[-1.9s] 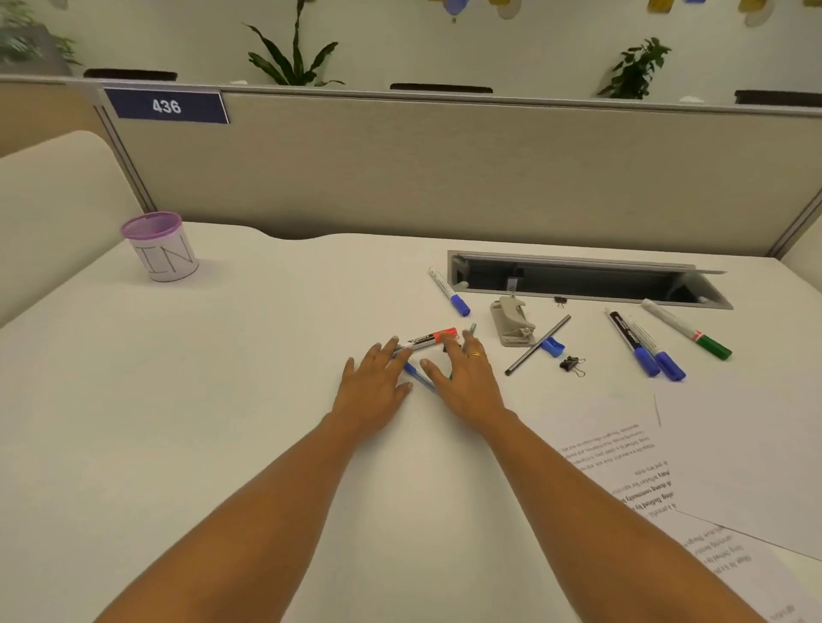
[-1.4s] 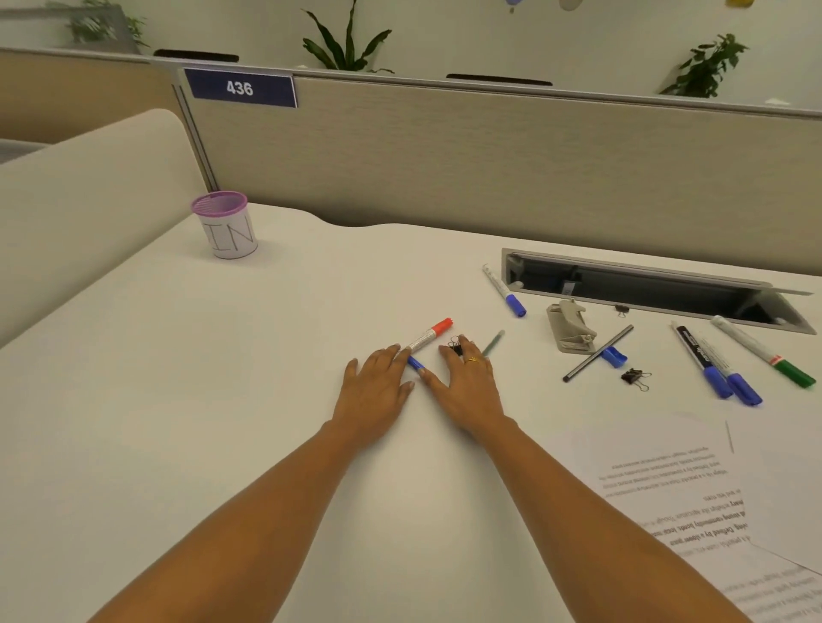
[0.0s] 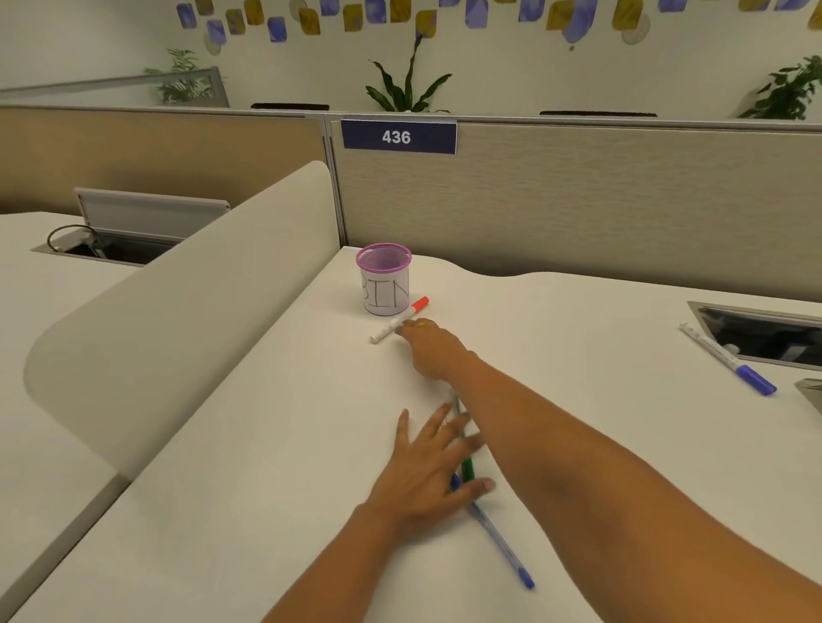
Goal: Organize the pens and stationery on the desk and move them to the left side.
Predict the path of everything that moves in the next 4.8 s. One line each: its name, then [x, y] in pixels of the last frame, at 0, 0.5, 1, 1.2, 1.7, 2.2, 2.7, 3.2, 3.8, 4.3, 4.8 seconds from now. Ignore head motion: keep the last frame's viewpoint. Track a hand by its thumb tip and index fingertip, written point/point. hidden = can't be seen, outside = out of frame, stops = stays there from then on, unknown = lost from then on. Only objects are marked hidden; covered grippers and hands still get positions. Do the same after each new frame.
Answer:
red-capped marker: [401, 320] [403, 314] [440, 345] [472, 363] [501, 400] [423, 438] [406, 426] [388, 383] [360, 406] [347, 416] [355, 407]
blue ballpoint pen: [491, 530] [488, 527] [490, 529] [483, 529] [428, 552] [358, 511] [342, 503] [337, 461] [315, 427] [297, 447] [265, 478]
green ballpoint pen: [464, 443] [463, 468] [457, 438] [458, 423] [418, 443] [304, 437] [275, 438] [309, 434] [303, 421] [279, 449] [254, 481]
black binder clip: hidden hidden hidden hidden [396, 428] [311, 394] [243, 388] [243, 388] [243, 388] [254, 403] [268, 423]
left hand: [494, 477]/[493, 422] [479, 464]/[481, 441] [477, 466]/[483, 431] [465, 469]/[476, 434] [412, 494]/[430, 456] [320, 483]/[318, 470] [293, 475]/[303, 462] [309, 455]/[309, 446] [302, 429]/[299, 414] [274, 390]/[278, 375] [343, 395]/[350, 373]
right hand: [414, 345]/[396, 323] [379, 329]/[373, 327] [433, 370]/[422, 366] [469, 388]/[456, 394] [509, 432]/[490, 441] [410, 490]/[400, 498] [371, 497]/[378, 493] [374, 439]/[366, 439] [338, 466]/[328, 453] [344, 443]/[338, 423] [423, 448]/[415, 425]

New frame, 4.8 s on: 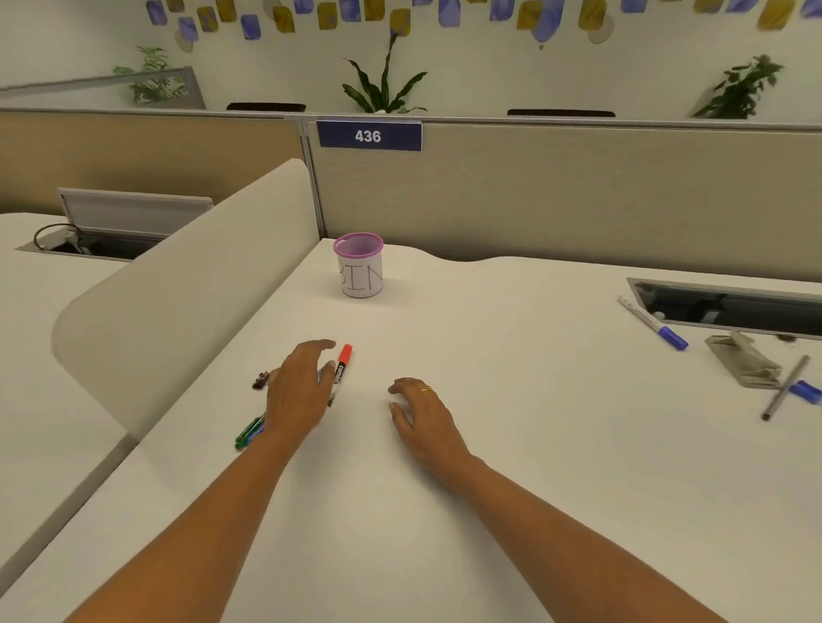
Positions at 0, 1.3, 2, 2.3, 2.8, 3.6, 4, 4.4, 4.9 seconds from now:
blue ballpoint pen: [261, 429] hidden hidden hidden hidden [289, 406] stops
green ballpoint pen: [252, 430] hidden hidden hidden hidden [276, 407] stops
blue-capped marker: [652, 322] [669, 325] [661, 325] [641, 339] [621, 361] [578, 383] [540, 381] [497, 384] [361, 393]
thin grey pen: [786, 387] outside outside outside outside outside outside [790, 397] [463, 384]
blue pencil sharpener: [807, 392] outside hidden hidden hidden hidden hidden hidden hidden
black binder clip: hidden hidden hidden outside outside outside [790, 443] [754, 421] [445, 411]
left hand: [326, 359]/[332, 342] [668, 344]/[677, 320] [646, 342]/[646, 336] [620, 359]/[630, 356] [603, 391]/[614, 384] [560, 417]/[566, 409] [521, 415]/[530, 405] [479, 419]/[493, 414] [344, 422]/[353, 414]
right hand: [396, 402]/[389, 385] [768, 392]/[799, 368] [802, 399]/[805, 383] [795, 400]/[802, 389] outside outside [801, 443]/[814, 435] [755, 406]/[748, 393] [447, 398]/[440, 386]

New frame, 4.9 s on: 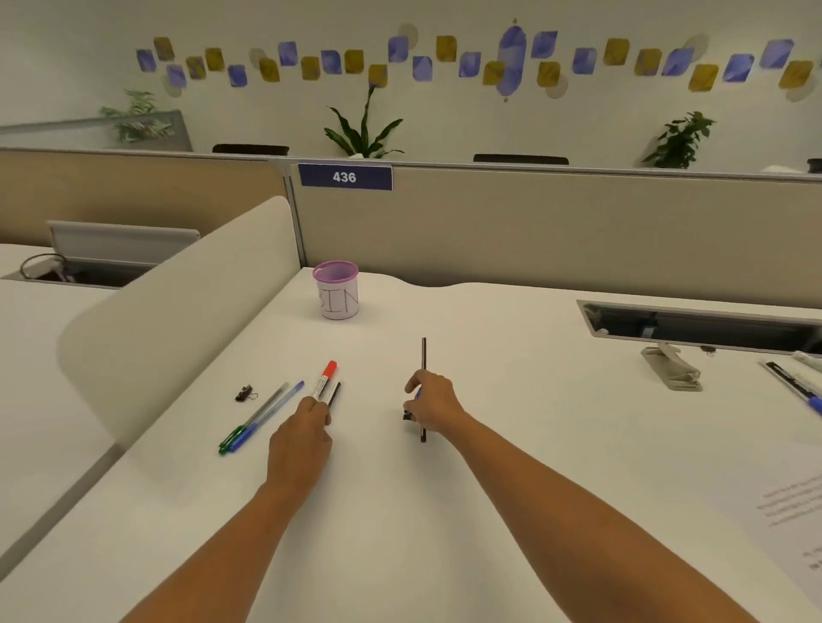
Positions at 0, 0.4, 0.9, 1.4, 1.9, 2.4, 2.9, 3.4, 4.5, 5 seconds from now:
red-capped marker: [321, 385] [285, 381] stops
green ballpoint pen: [253, 419] [259, 402] [254, 404] [246, 412] stops
blue-capped marker: [333, 399] [277, 411] [277, 417] stops
thin grey pen: [424, 389] [361, 394] [312, 393] stops
blue pencil sharpener: hidden [354, 396] [338, 448] [338, 448] [312, 439] [307, 440] stops
black binder clip: [408, 415] [287, 416] stops
small black binder clip: [709, 349] [709, 349] [709, 349] [709, 349] [709, 349] [709, 349] [709, 349] [709, 349] [700, 352] [726, 350]
bunch of blue and green markers: [799, 382] [799, 382] [799, 382] [799, 382] [799, 382] [799, 382] [799, 382] outside [778, 384] [769, 368]
left hand: [316, 426]/[325, 419] [260, 444]/[263, 432] [268, 438]/[259, 418] [268, 435]/[257, 418] [267, 441]/[255, 424] [318, 470]/[321, 443] [498, 447]/[494, 442] [712, 395]/[703, 388] [706, 360]/[704, 352] [739, 355]/[733, 347]
right hand: [410, 403]/[405, 393] [352, 401]/[341, 394] [336, 405]/[337, 390] [324, 404]/[320, 401] [312, 413]/[321, 420] [351, 438]/[354, 431] [595, 423]/[587, 412] [788, 390]/[795, 374] [786, 375]/[786, 357] [781, 375]/[780, 347]

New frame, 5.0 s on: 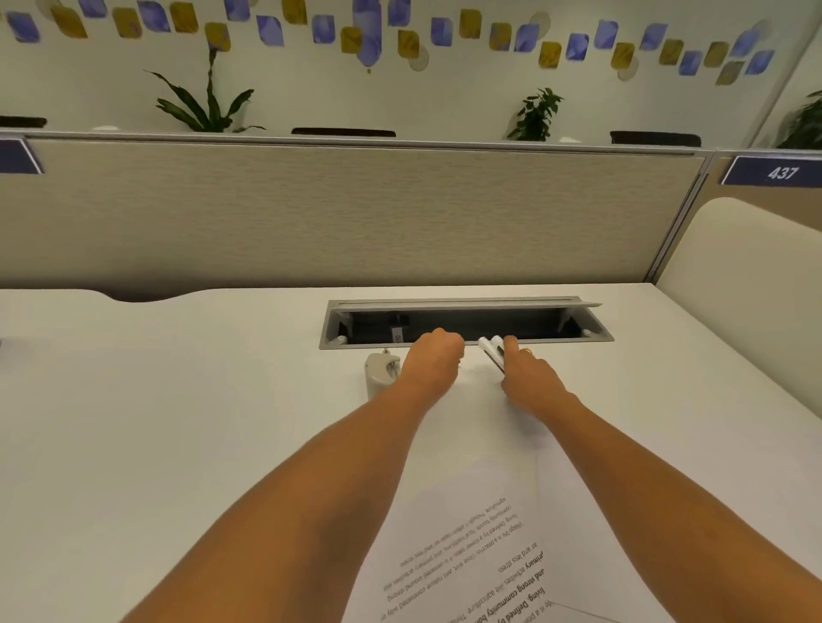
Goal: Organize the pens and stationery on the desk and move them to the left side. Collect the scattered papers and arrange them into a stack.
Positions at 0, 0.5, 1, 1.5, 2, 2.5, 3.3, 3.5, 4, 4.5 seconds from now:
small black binder clip: [459, 349] [288, 396] outside outside outside outside outside outside outside hidden
bunch of blue and green markers: [506, 362] [386, 393] [53, 509] outside outside outside outside stops
left hand: [453, 358]/[455, 348] [275, 380]/[288, 368] outside outside outside outside outside outside outside outside
right hand: [502, 373]/[505, 340] [332, 397]/[362, 362] outside/[29, 475] outside outside outside outside outside outside outside/[256, 566]

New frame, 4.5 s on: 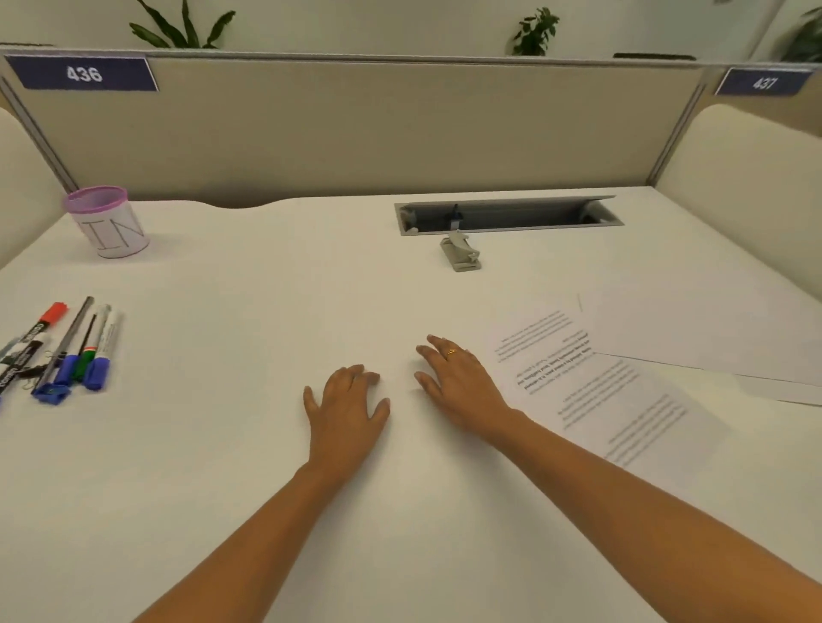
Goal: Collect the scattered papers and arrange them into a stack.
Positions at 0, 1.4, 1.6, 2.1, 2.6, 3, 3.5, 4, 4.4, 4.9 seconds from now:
printed paper sheets: [591, 392] [591, 392] [583, 396] [587, 389] [574, 369] [525, 335] [567, 281] [539, 276] [493, 301] [495, 308]
printed paper sheet: [687, 321] [749, 344] [757, 347] [754, 340] [759, 349] [815, 346] [815, 346] [815, 346] [778, 345] [744, 338]
left hand: [381, 393]/[374, 369] [551, 398]/[475, 355] [542, 391]/[479, 355] [537, 386]/[498, 362] [512, 349]/[504, 357] [497, 242]/[495, 235] [530, 232]/[519, 192] [513, 317]/[460, 291] [452, 345]/[426, 315] [448, 350]/[425, 321]
right hand: [418, 369]/[419, 340] [618, 349]/[625, 345] [630, 345]/[628, 350] [646, 353]/[626, 339] [648, 359]/[628, 353] [611, 307]/[618, 269] [622, 267]/[612, 256] [617, 296]/[604, 284] [598, 359]/[606, 324] [640, 348]/[613, 342]

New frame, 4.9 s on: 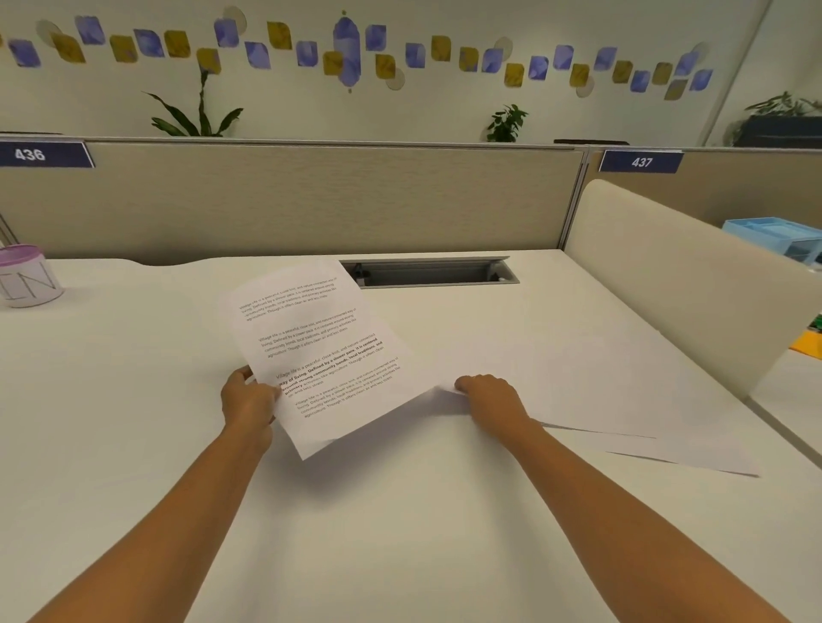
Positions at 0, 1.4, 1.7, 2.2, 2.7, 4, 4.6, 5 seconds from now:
printed paper sheets: [321, 353] [323, 376] [327, 378] [325, 376] [318, 315] [334, 314] [296, 314] [273, 309]
printed paper sheet: [539, 383] [467, 287] [459, 316] [421, 367] [388, 385] [416, 370] [383, 372] [350, 376]
printed paper sheet: [674, 414] [674, 414] [674, 414] [674, 414] [674, 414] [641, 390] [490, 302] [445, 270]
left hand: [273, 394]/[262, 366] [271, 390]/[269, 374] [274, 388]/[275, 372] [294, 365]/[305, 360] [306, 350]/[330, 355] [351, 372]/[350, 358] [313, 369]/[313, 358] [289, 362]/[299, 353]
right hand: [480, 396]/[462, 391] [534, 219]/[533, 198] [530, 262]/[528, 240] [492, 300]/[489, 287] [458, 310]/[465, 310] [585, 393]/[579, 389] [514, 294]/[507, 300] [502, 271]/[495, 258]

